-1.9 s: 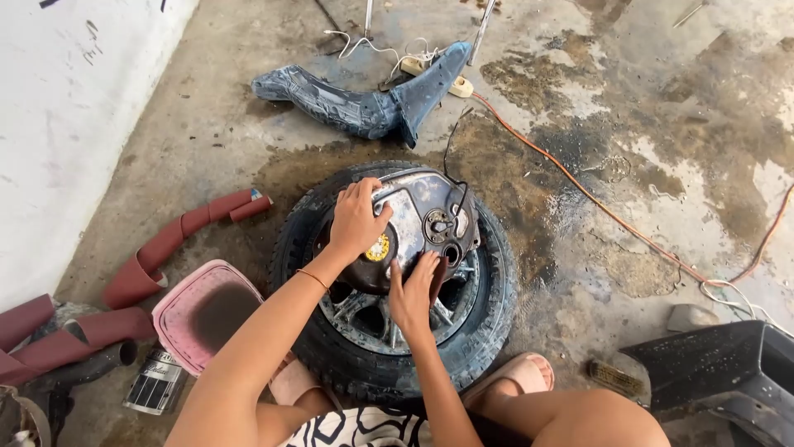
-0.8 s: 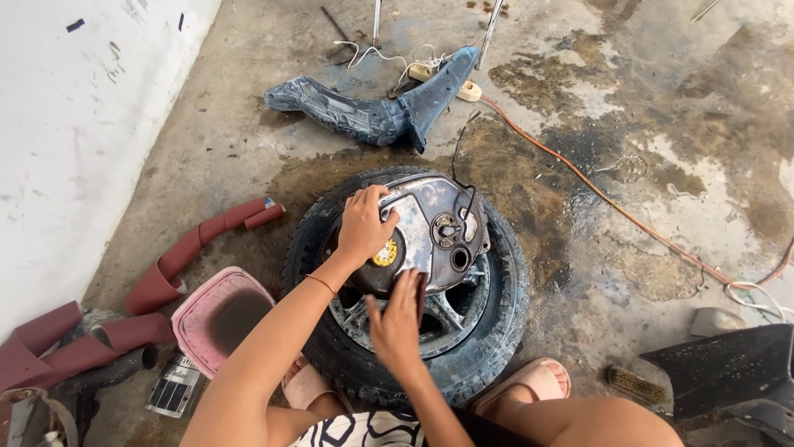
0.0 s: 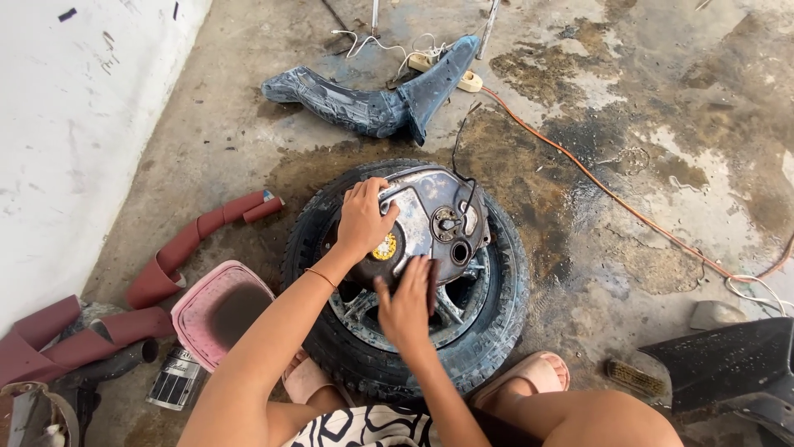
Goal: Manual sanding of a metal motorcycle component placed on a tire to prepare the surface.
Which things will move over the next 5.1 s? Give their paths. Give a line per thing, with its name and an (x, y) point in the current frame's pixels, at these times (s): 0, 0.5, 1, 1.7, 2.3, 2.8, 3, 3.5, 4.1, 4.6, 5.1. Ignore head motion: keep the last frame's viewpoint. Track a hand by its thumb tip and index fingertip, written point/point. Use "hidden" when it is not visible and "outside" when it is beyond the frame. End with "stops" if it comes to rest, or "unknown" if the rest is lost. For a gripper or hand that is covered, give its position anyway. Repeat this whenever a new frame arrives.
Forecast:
folded reddish-brown sandpaper piece: (426, 283) (426, 279) (436, 275) (426, 279) (441, 268) (442, 271) (436, 273) (447, 274) (435, 277) (442, 265) (437, 268)
right hand: (375, 276)/(416, 256) (374, 274)/(418, 256) (387, 264)/(428, 252) (378, 273)/(421, 253) (401, 254)/(439, 245) (401, 259)/(437, 248) (390, 265)/(430, 250) (408, 259)/(443, 249) (389, 269)/(428, 253) (420, 280)/(434, 246) (430, 288)/(432, 264)

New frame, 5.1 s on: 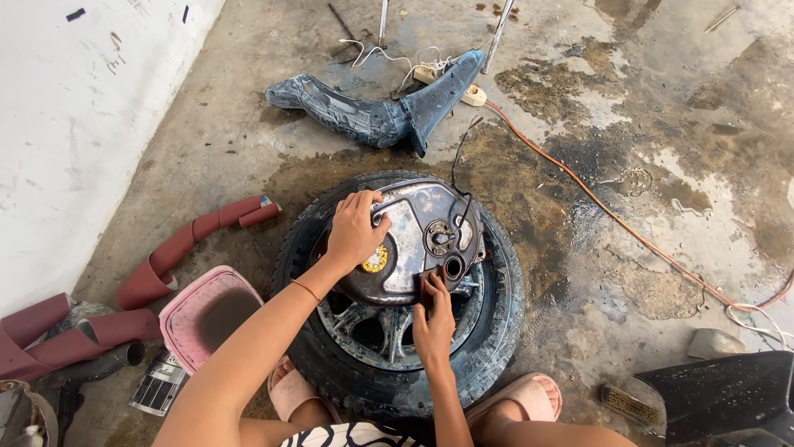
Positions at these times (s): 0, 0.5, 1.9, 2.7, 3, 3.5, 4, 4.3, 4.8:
right hand: (419, 307)/(423, 282) (417, 295)/(419, 289) (407, 294)/(407, 286) (392, 285)/(424, 268) (399, 281)/(424, 261) (387, 289)/(415, 272) (383, 291)/(415, 272) stops

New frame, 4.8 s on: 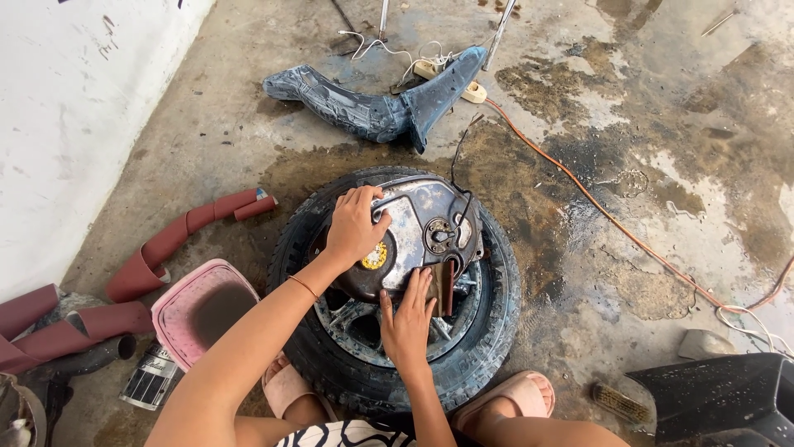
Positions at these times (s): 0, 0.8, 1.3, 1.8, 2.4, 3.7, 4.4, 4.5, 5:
right hand: (382, 291)/(418, 268) (382, 293)/(418, 268) (382, 292)/(420, 267) (384, 281)/(424, 262) (387, 276)/(428, 263) (366, 291)/(414, 269) (365, 291)/(414, 269) unknown

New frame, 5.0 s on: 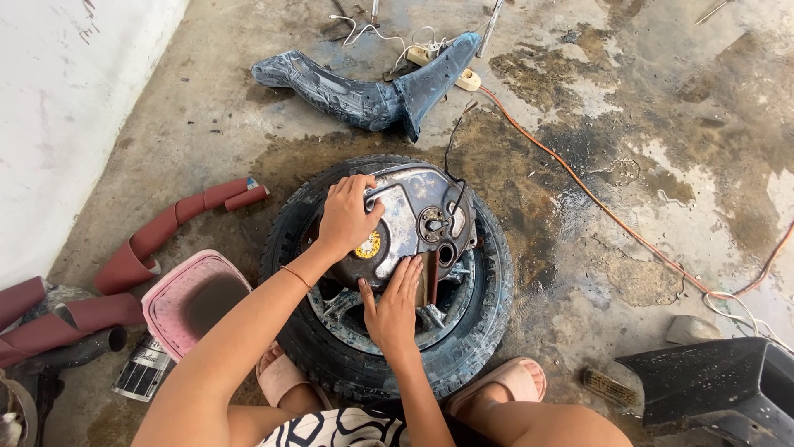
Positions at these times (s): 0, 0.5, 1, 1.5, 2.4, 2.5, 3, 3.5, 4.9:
right hand: (359, 281)/(408, 258) (369, 275)/(410, 256) (372, 274)/(411, 258) (368, 279)/(409, 260) (380, 262)/(421, 254) (361, 275)/(404, 260) (372, 265)/(413, 256) (383, 260)/(425, 252) (370, 283)/(402, 255)

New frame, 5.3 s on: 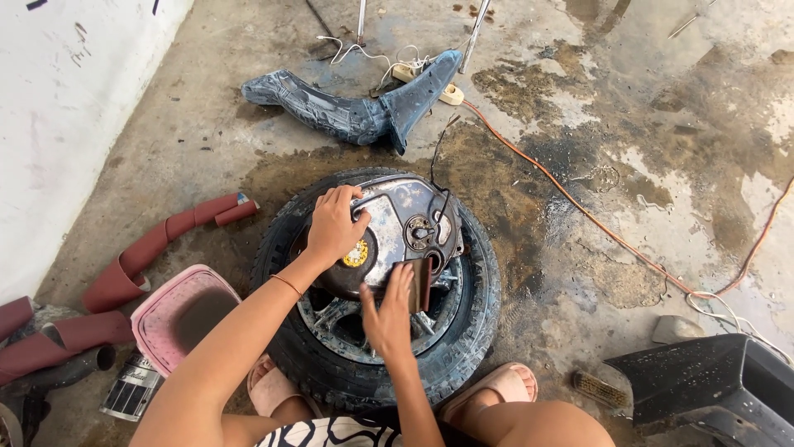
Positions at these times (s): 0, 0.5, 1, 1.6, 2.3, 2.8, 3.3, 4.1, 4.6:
folded reddish-brown sandpaper piece: (417, 284) (408, 283) (407, 287) (411, 285) (413, 284) (420, 281) (423, 275) (397, 288) (400, 282)
right hand: (362, 282)/(401, 264) (347, 282)/(389, 262) (356, 283)/(392, 264) (360, 279)/(396, 263) (357, 282)/(397, 264) (369, 268)/(407, 259) (377, 263)/(411, 252) (339, 289)/(380, 268) (346, 282)/(383, 261)

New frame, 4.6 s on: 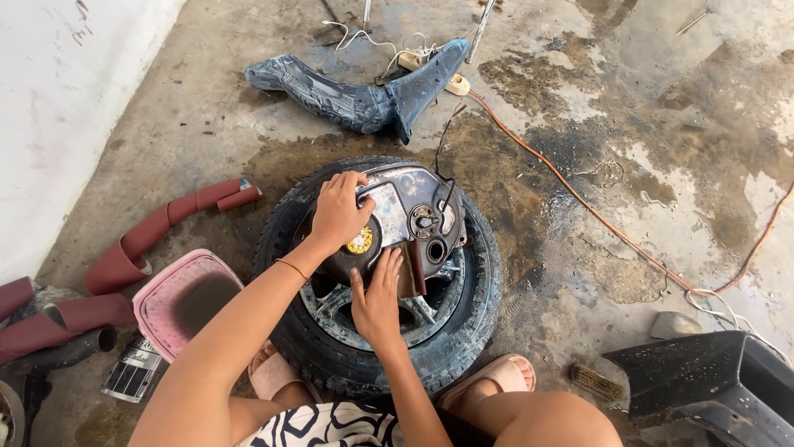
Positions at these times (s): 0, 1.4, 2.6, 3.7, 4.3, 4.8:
folded reddish-brown sandpaper piece: (406, 269) (416, 258) (426, 270) (411, 285) (411, 282) (425, 277)
left hand: (365, 199)/(364, 188) (364, 197)/(362, 188) (383, 214)/(373, 178) (386, 216)/(376, 183) (380, 216)/(377, 185) (379, 214)/(376, 184)
right hand: (351, 268)/(389, 249) (375, 252)/(401, 235) (377, 268)/(409, 251) (362, 278)/(399, 263) (354, 280)/(394, 264) (363, 271)/(406, 259)

